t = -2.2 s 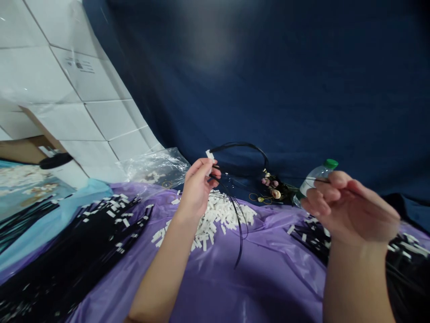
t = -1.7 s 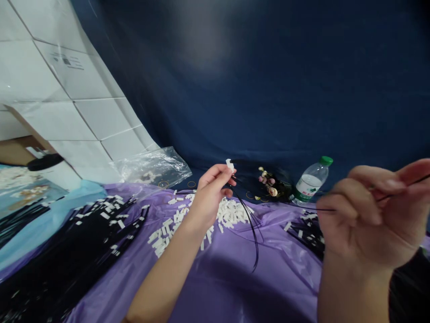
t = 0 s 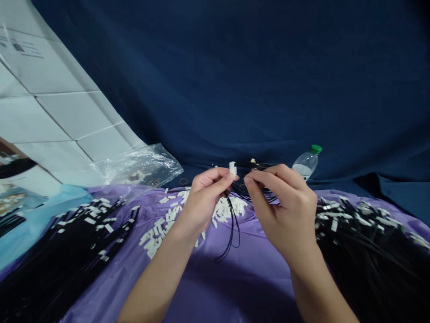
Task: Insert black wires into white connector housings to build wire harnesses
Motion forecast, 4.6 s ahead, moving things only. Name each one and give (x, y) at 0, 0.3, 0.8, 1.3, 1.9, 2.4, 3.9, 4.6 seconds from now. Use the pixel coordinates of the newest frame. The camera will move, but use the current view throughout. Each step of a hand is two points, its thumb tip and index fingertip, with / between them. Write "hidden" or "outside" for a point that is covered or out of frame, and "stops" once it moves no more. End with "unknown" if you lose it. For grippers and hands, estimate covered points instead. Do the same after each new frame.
black wire harness with white connectors: (235, 186) (235, 185) (234, 185) (215, 171) (216, 175) (218, 176) (231, 182) (222, 174)
left hand: (235, 174)/(238, 177) (235, 173)/(237, 179) (233, 172)/(234, 179) (209, 159)/(210, 161) (215, 165)/(215, 166) (216, 164)/(216, 165) (230, 171)/(231, 175) (216, 163)/(217, 166)
right hand: (253, 181)/(246, 179) (247, 181)/(243, 180) (245, 179)/(241, 178) (249, 188)/(243, 183) (224, 192)/(220, 196) (243, 174)/(238, 173) (250, 180)/(244, 184) (255, 179)/(256, 169)

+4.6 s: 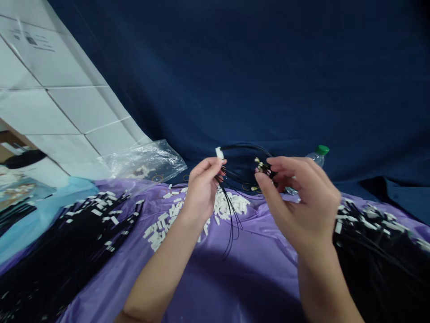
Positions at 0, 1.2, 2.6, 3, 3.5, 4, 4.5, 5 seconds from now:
black wire harness with white connectors: (228, 170) (223, 169) (231, 174) (237, 176) (238, 177) (241, 177) (223, 169) (221, 166)
left hand: (223, 160)/(224, 162) (214, 158)/(218, 162) (228, 164)/(230, 170) (234, 168)/(237, 174) (237, 168)/(238, 176) (239, 168)/(239, 177) (216, 157)/(216, 159) (212, 156)/(212, 158)
right hand: (263, 177)/(265, 166) (222, 198)/(215, 195) (251, 177)/(245, 176) (252, 176)/(245, 175) (253, 177)/(247, 177) (249, 176)/(245, 176) (231, 200)/(227, 204) (230, 191)/(230, 195)

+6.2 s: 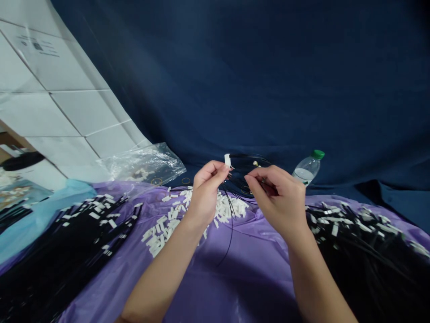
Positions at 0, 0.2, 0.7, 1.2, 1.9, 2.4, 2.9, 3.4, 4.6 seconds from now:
black wire harness with white connectors: (233, 174) (233, 174) (235, 175) (235, 175) (238, 177) (206, 163) (200, 163) (201, 164) (228, 171)
left hand: (229, 166)/(230, 173) (229, 166)/(231, 174) (230, 168)/(231, 175) (231, 168)/(232, 174) (234, 170)/(234, 178) (194, 153)/(197, 157) (189, 155)/(193, 158) (189, 155)/(193, 158) (222, 165)/(224, 169)
right hand: (251, 178)/(248, 182) (252, 178)/(248, 181) (253, 181)/(249, 183) (251, 183)/(247, 184) (252, 178)/(249, 179) (248, 189)/(249, 191) (231, 222)/(213, 225) (227, 219)/(208, 227) (251, 182)/(244, 182)

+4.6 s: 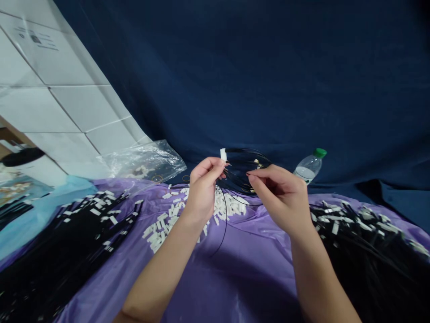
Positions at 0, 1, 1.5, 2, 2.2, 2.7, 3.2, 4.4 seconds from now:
black wire harness with white connectors: (230, 169) (239, 173) (220, 160) (215, 157) (214, 157) (230, 162) (236, 166) (240, 168)
left hand: (225, 162)/(227, 166) (237, 167)/(236, 175) (209, 153)/(210, 157) (202, 151)/(205, 157) (203, 152)/(205, 156) (221, 159)/(222, 162) (229, 162)/(228, 168) (233, 164)/(233, 171)
right hand: (253, 180)/(247, 179) (252, 178)/(243, 176) (247, 184)/(242, 177) (222, 204)/(214, 200) (262, 168)/(260, 166) (245, 176)/(244, 175) (245, 178)/(242, 181) (247, 175)/(244, 174)

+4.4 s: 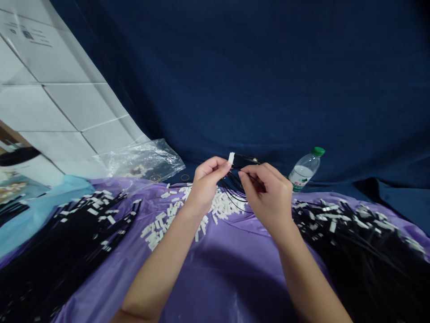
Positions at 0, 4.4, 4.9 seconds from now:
left hand: (231, 163)/(231, 170) (160, 156)/(155, 149) (156, 162)/(153, 149)

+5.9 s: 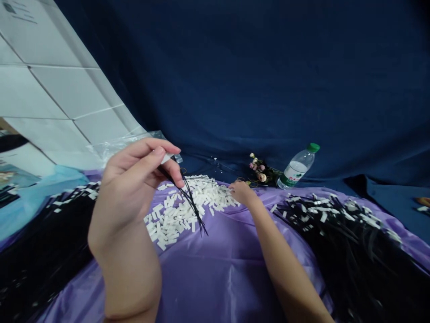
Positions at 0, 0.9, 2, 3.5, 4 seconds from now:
black wire harness with white connectors: (185, 190) (204, 194) (236, 206) (226, 205) (216, 204)
white connector housing: hidden (224, 178) (251, 163) (224, 163) (207, 152)
left hand: (165, 151)/(178, 150) (193, 147)/(199, 145) (219, 172)/(224, 171) (224, 165)/(221, 173) (206, 151)/(209, 162)
right hand: (227, 192)/(229, 190) (226, 173)/(227, 176) (246, 166)/(247, 163) (228, 182)/(230, 189) (210, 208)/(214, 216)

